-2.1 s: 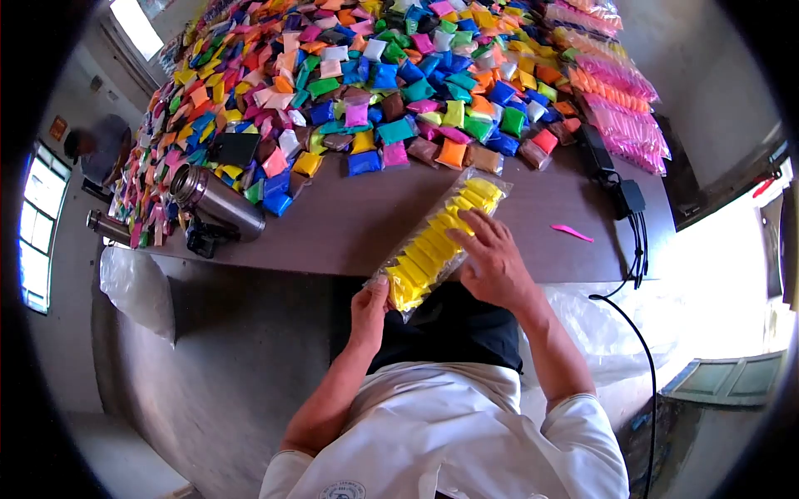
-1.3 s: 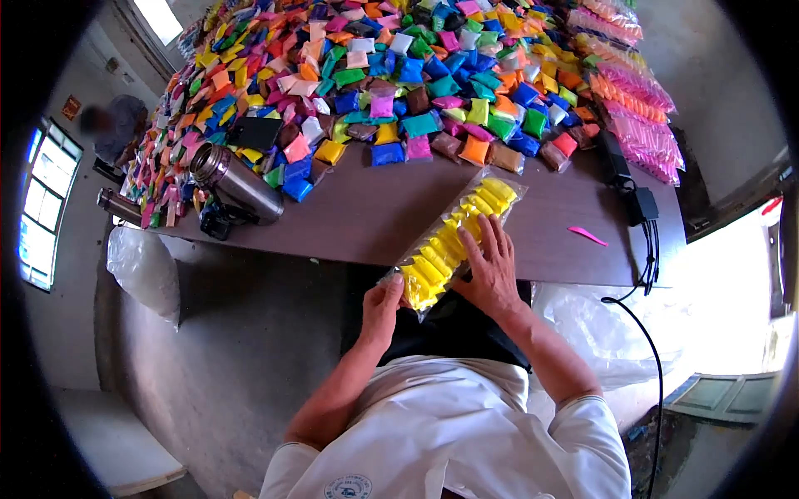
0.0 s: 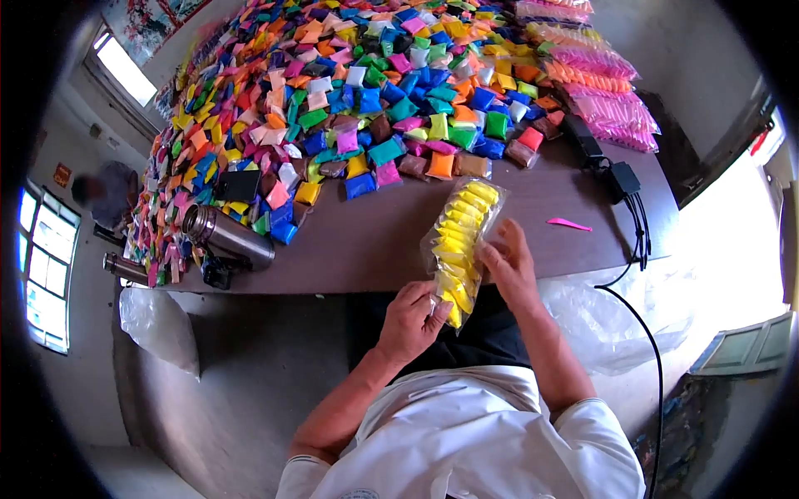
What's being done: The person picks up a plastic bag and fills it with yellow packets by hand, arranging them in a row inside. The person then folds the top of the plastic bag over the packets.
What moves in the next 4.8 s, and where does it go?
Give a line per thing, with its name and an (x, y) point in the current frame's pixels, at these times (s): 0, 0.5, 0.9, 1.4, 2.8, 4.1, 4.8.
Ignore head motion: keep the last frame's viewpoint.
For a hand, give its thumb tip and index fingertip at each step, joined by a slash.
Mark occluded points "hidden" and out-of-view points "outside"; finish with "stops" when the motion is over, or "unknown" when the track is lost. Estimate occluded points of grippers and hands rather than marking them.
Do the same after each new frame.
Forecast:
clear plastic bag of yellow packets: (461, 252) (459, 253) (464, 258) (476, 255) (482, 262) (462, 236) (460, 238)
left hand: (450, 305)/(439, 296) (444, 310)/(440, 305) (475, 346)/(468, 333) (479, 327)/(474, 326) (435, 228)/(442, 244) (432, 292)/(432, 300) (350, 251)/(361, 267)
right hand: (483, 244)/(500, 219) (487, 290)/(499, 276) (493, 298)/(481, 295) (531, 295)/(512, 286) (521, 307)/(519, 293) (473, 251)/(469, 230) (480, 246)/(479, 237)

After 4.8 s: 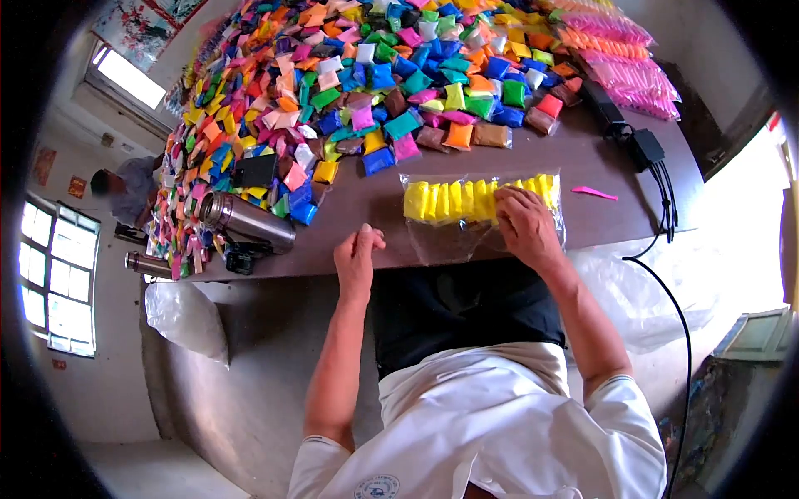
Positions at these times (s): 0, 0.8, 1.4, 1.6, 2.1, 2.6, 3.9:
left hand: (370, 227)/(382, 242) (402, 221)/(398, 222) (414, 227)/(403, 225) (416, 226)/(403, 223) (422, 228)/(405, 228) (420, 228)/(405, 228) (413, 228)/(402, 226)
right hand: (503, 216)/(502, 207) (444, 222)/(441, 197) (439, 223)/(437, 197) (495, 208)/(496, 173) (485, 210)/(485, 183) (529, 197)/(527, 167) (545, 200)/(549, 163)

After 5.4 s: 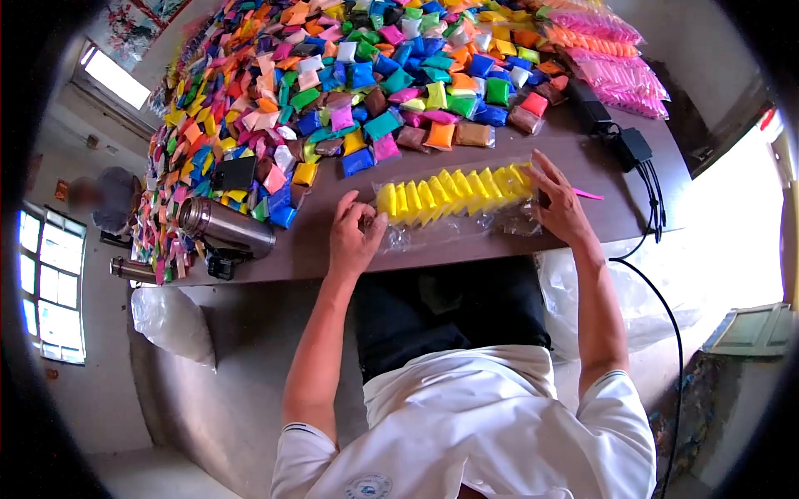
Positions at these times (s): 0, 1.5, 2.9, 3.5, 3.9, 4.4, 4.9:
clear plastic bag of yellow packets: (456, 200) (448, 195) (433, 196) (440, 206) stops
left hand: (384, 218)/(372, 217) (384, 212)/(384, 218) (387, 208)/(396, 217) (378, 203)/(392, 218) (365, 204)/(376, 214) stops
right hand: (532, 206)/(521, 169) (508, 207)/(505, 188) (468, 215)/(470, 194) (465, 173)/(474, 186) (495, 158)/(499, 173) (526, 172)/(535, 162) (433, 231)/(422, 197)

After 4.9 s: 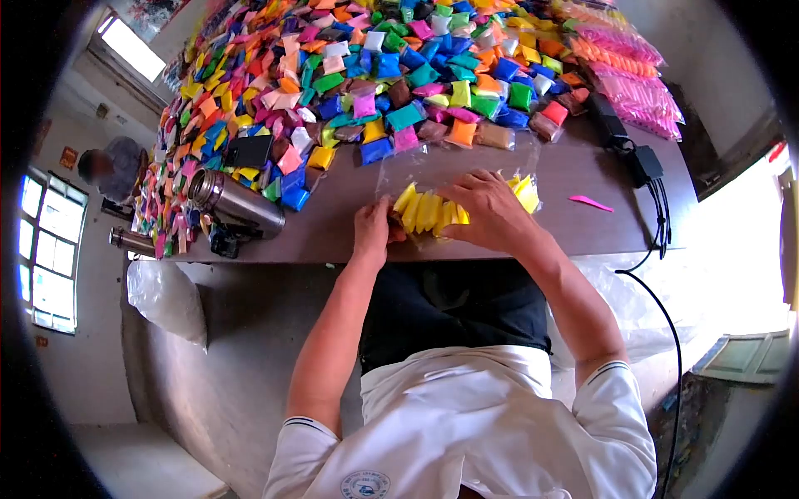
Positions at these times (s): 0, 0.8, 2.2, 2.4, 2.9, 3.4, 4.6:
clear plastic bag of yellow packets: (464, 202) (461, 199) (457, 203) (456, 204) (453, 200) stops
left hand: (384, 193)/(395, 204) (385, 193)/(395, 210) (383, 194)/(388, 210) (382, 194)/(385, 210) (379, 184)/(382, 202) (378, 186)/(376, 208) (383, 191)/(380, 208)
right hand: (451, 225)/(443, 191) (415, 220)/(401, 193) (402, 216)/(394, 208) (400, 212)/(396, 210) (433, 146)/(423, 142) (445, 203)/(435, 179) (407, 210)/(403, 199)

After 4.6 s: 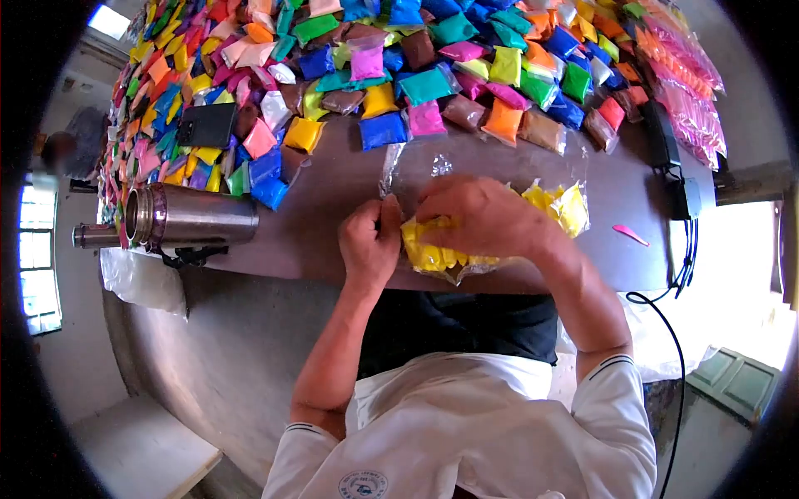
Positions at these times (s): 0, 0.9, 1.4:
right hand: (431, 240)/(424, 218) (529, 194)/(511, 188) (568, 190)/(543, 187)

